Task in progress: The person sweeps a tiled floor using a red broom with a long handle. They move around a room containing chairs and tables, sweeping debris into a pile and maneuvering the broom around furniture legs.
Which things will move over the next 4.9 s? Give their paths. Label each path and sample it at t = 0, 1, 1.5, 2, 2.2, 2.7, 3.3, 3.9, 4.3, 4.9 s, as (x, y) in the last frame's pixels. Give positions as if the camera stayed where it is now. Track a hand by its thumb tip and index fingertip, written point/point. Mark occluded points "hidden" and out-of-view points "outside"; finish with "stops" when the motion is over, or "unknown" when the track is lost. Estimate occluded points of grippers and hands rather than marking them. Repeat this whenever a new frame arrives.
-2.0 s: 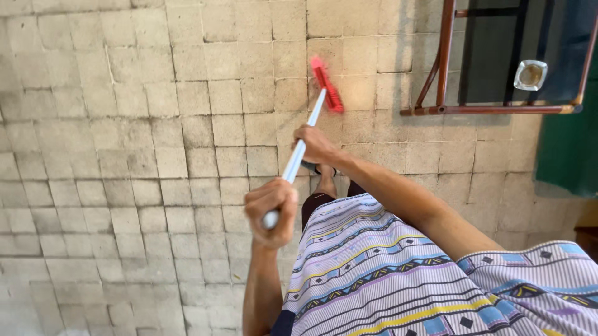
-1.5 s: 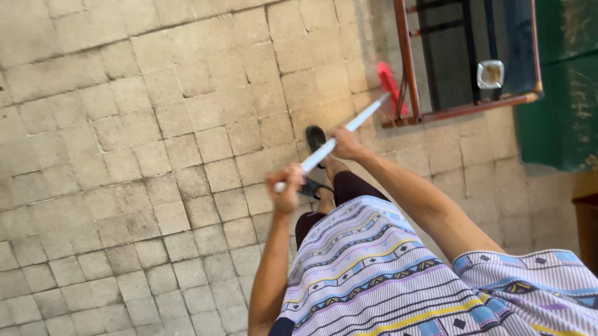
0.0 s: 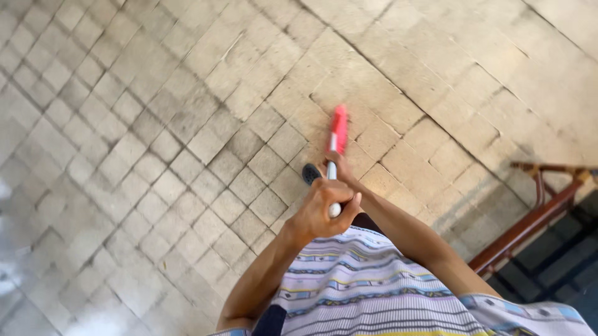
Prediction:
red broom with long pale handle: (334, 149) (363, 56) (276, 20) outside outside outside outside outside outside outside
left hand: (359, 199)/(342, 208) (343, 63)/(340, 81) outside outside/(318, 6) outside outside outside outside outside outside
right hand: (324, 163)/(328, 167) (357, 94)/(358, 87) (286, 65)/(288, 58) (350, 49)/(354, 38) (307, 53)/(313, 44) (220, 43)/(222, 38) outside outside outside outside

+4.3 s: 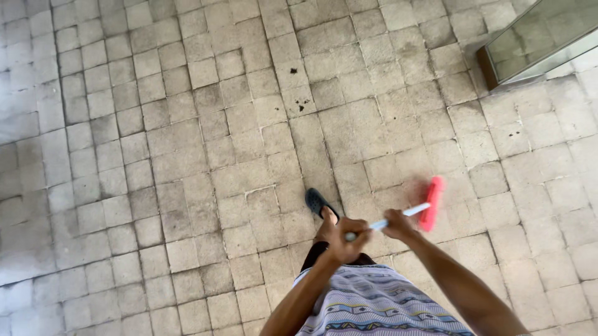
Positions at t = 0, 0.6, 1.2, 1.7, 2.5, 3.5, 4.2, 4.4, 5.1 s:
red broom with long pale handle: (407, 213) (292, 129) (408, 82) (333, 15) outside outside outside outside outside
left hand: (368, 232)/(362, 232) (240, 150)/(235, 174) (386, 74)/(378, 85) outside outside outside outside outside outside
right hand: (378, 223)/(384, 221) (278, 170)/(279, 168) (380, 118)/(382, 113) (316, 76)/(320, 73) (306, 38)/(312, 38) outside outside outside outside

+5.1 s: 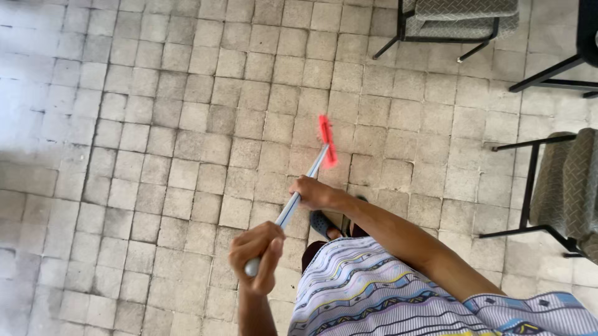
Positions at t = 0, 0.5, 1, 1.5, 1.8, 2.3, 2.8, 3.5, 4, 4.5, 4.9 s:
red broom with long pale handle: (309, 175) (421, 112) (318, 43) (388, 17) outside outside outside outside outside outside outside
left hand: (275, 239)/(273, 260) (380, 124)/(379, 141) (320, 18)/(326, 25) outside/(334, 20) outside outside outside outside outside outside outside
right hand: (299, 202)/(302, 199) (391, 136)/(390, 135) (302, 97)/(301, 96) (367, 62)/(367, 53) (310, 52)/(311, 50) outside outside outside outside outside outside

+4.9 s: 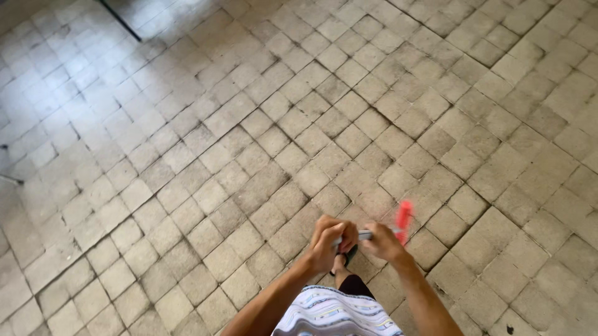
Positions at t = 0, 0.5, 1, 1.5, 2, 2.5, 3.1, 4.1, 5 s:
red broom with long pale handle: (391, 231) (410, 172) (377, 87) (406, 74) outside outside outside outside outside
left hand: (337, 230)/(336, 250) (392, 161)/(387, 176) (397, 67)/(386, 91) (385, 51)/(383, 66) outside outside outside outside outside
right hand: (364, 237)/(366, 234) (378, 176)/(375, 182) (358, 129)/(362, 123) (379, 99)/(382, 99) (353, 29)/(353, 29) (437, 12)/(441, 10) outside outside outside

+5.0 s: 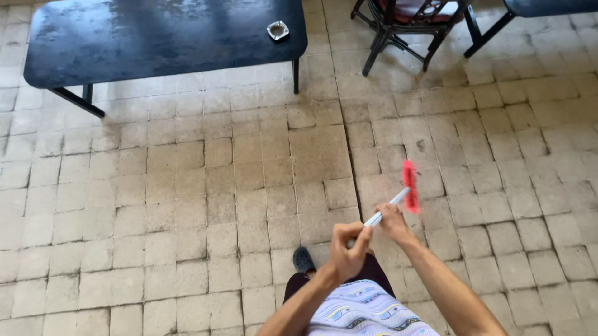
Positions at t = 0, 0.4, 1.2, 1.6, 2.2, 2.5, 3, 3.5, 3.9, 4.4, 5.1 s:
red broom with long pale handle: (391, 204) (373, 111) outside outside outside outside outside outside outside outside outside
left hand: (370, 227)/(365, 244) (449, 157)/(425, 162) outside outside outside outside outside outside outside outside outside
right hand: (377, 214)/(374, 210) (360, 134)/(362, 132) (359, 21)/(365, 10) outside outside outside outside outside outside outside (368, 8)/(366, 6)

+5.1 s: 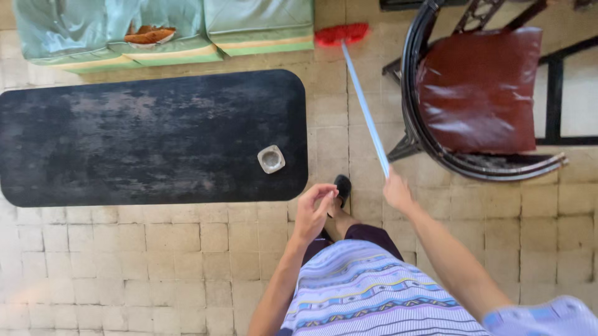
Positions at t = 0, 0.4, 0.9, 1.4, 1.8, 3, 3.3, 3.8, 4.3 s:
red broom with long pale handle: (364, 106) (370, 156) (358, 166) (359, 202) (365, 216) outside outside outside outside
left hand: (332, 193)/(335, 188) (321, 221)/(324, 216) (313, 264)/(317, 259) (280, 271)/(284, 254) (297, 333)/(286, 316) outside outside outside outside
right hand: (389, 179)/(388, 167) (400, 234)/(406, 215) (385, 236)/(385, 222) (392, 276)/(390, 262) (397, 283)/(398, 268) outside outside (407, 325)/(411, 314) (332, 327)/(334, 322)

